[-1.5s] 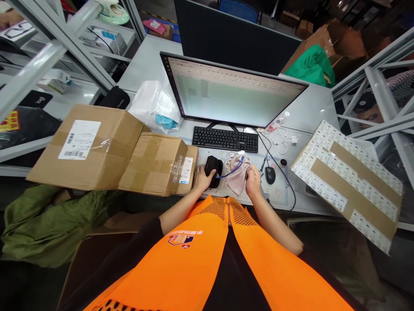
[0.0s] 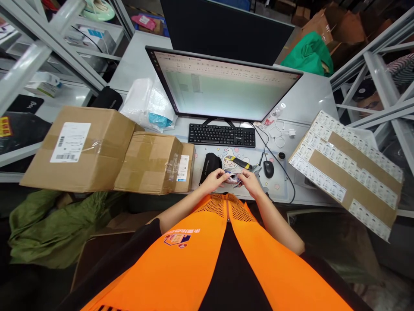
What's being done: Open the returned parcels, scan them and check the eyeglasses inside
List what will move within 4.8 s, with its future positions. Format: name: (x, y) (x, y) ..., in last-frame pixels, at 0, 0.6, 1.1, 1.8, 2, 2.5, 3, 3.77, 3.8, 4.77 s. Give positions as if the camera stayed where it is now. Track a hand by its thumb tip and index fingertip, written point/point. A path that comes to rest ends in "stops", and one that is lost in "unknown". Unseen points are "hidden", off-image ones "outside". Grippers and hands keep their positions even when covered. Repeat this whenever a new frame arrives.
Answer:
grey drawstring pouch: (233, 179) (233, 180) (232, 178) (233, 179) (233, 179) (231, 180) (225, 170) (222, 169) (222, 169) hidden
mirrored sports glasses: hidden hidden hidden hidden hidden (248, 176) (267, 168) (317, 174) (320, 175) (352, 173)
left hand: (230, 176)/(226, 178) (227, 177)/(226, 181) (226, 175)/(225, 179) (233, 186)/(232, 179) (233, 188)/(233, 180) (223, 191)/(225, 188) (221, 183)/(219, 188) (230, 184)/(227, 186) (230, 183)/(227, 186) unknown
right hand: (237, 175)/(238, 178) (236, 178)/(241, 180) (237, 177)/(239, 180) (244, 178)/(239, 173) (242, 179)/(238, 172) (251, 177)/(248, 175) (292, 168)/(291, 163) (340, 186)/(338, 183) (343, 187)/(341, 184) (366, 184)/(365, 184)

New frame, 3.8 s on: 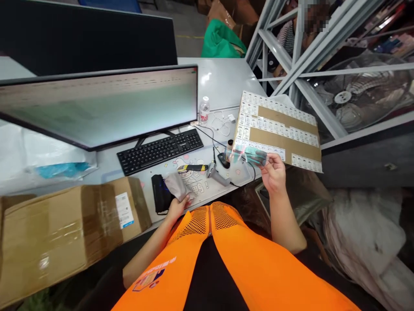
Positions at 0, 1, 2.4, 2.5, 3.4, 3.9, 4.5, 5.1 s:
mirrored sports glasses: (248, 156) (282, 136) (270, 132) (265, 131) (257, 126) (252, 124) (266, 124) (266, 143)
right hand: (265, 161)/(266, 156) (293, 141)/(294, 141) (279, 134)/(279, 133) (274, 132)/(273, 132) (268, 126)/(266, 126) (261, 124)/(260, 124) (274, 127)/(272, 124) (277, 141)/(273, 138)

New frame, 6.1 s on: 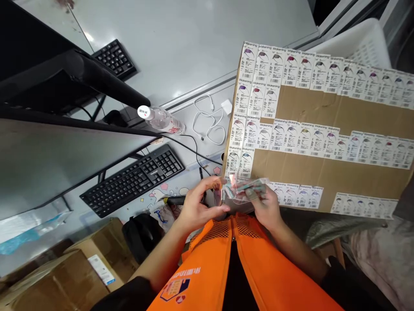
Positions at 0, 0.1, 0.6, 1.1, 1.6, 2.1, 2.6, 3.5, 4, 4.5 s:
mirrored sports glasses: (241, 189) (240, 189) (216, 189) (249, 253) (281, 255) (313, 260) (319, 241) (317, 218) (319, 212) (325, 235)
left hand: (228, 208)/(220, 181) (226, 209)/(218, 180) (195, 205)/(210, 184) (226, 253)/(256, 235) (275, 292)/(264, 249) (319, 294)/(315, 251) (297, 250)/(287, 237) (304, 234)/(284, 221) (301, 230)/(289, 221) (304, 241)/(294, 239)
right hand: (247, 190)/(240, 188) (247, 189)/(243, 187) (296, 222)/(267, 217) (280, 304)/(256, 275) (319, 251)/(308, 240) (349, 266)/(331, 251) (366, 257)/(336, 237) (353, 249)/(335, 235) (357, 233)/(337, 228) (364, 246)/(346, 237)

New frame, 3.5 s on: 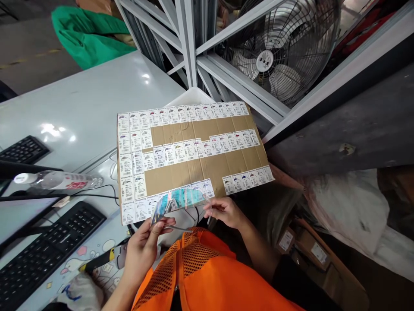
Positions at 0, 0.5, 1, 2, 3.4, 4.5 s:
mirrored sports glasses: (181, 204) (191, 199) (190, 214) (181, 236) (203, 176) (202, 193)
left hand: (164, 221)/(167, 221) (174, 220)/(176, 219) (169, 227)/(174, 231) (168, 255)/(173, 222) unknown
right hand: (206, 215)/(204, 211) (214, 201)/(212, 205) (212, 208)/(210, 209) (190, 234)/(188, 240) (226, 184)/(211, 168) (210, 188)/(205, 186)

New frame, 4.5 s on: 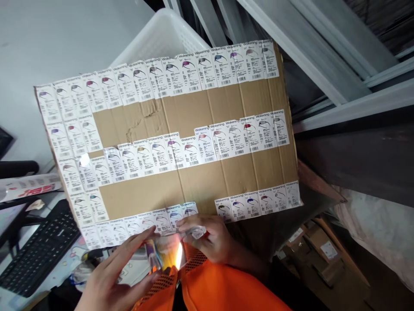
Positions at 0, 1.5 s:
mirrored sports glasses: (169, 249) (226, 196)
left hand: (153, 271)/(149, 231) outside
right hand: (183, 242)/(176, 236) (222, 197)/(228, 188)

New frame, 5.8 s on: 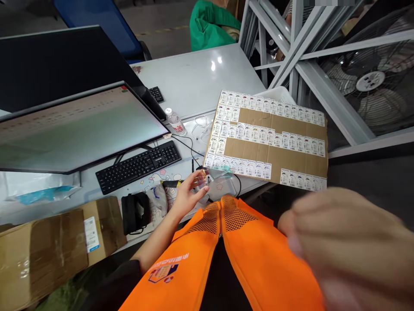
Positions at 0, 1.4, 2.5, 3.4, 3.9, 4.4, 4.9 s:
mirrored sports glasses: (216, 176) (176, 190) (187, 226) (192, 232) (190, 237) (171, 254) (148, 273)
left hand: (207, 187)/(202, 172) (164, 204)/(170, 200) (194, 228)/(199, 230) (214, 243)/(212, 240) (206, 242)/(208, 240) (180, 264)/(188, 255) (162, 271)/(172, 265)
right hand: (306, 302)/outside (186, 196)/(192, 197) (209, 238)/(210, 234) (211, 252)/(214, 248) (209, 252)/(209, 247) (190, 264)/(193, 252) (170, 281)/(173, 270)

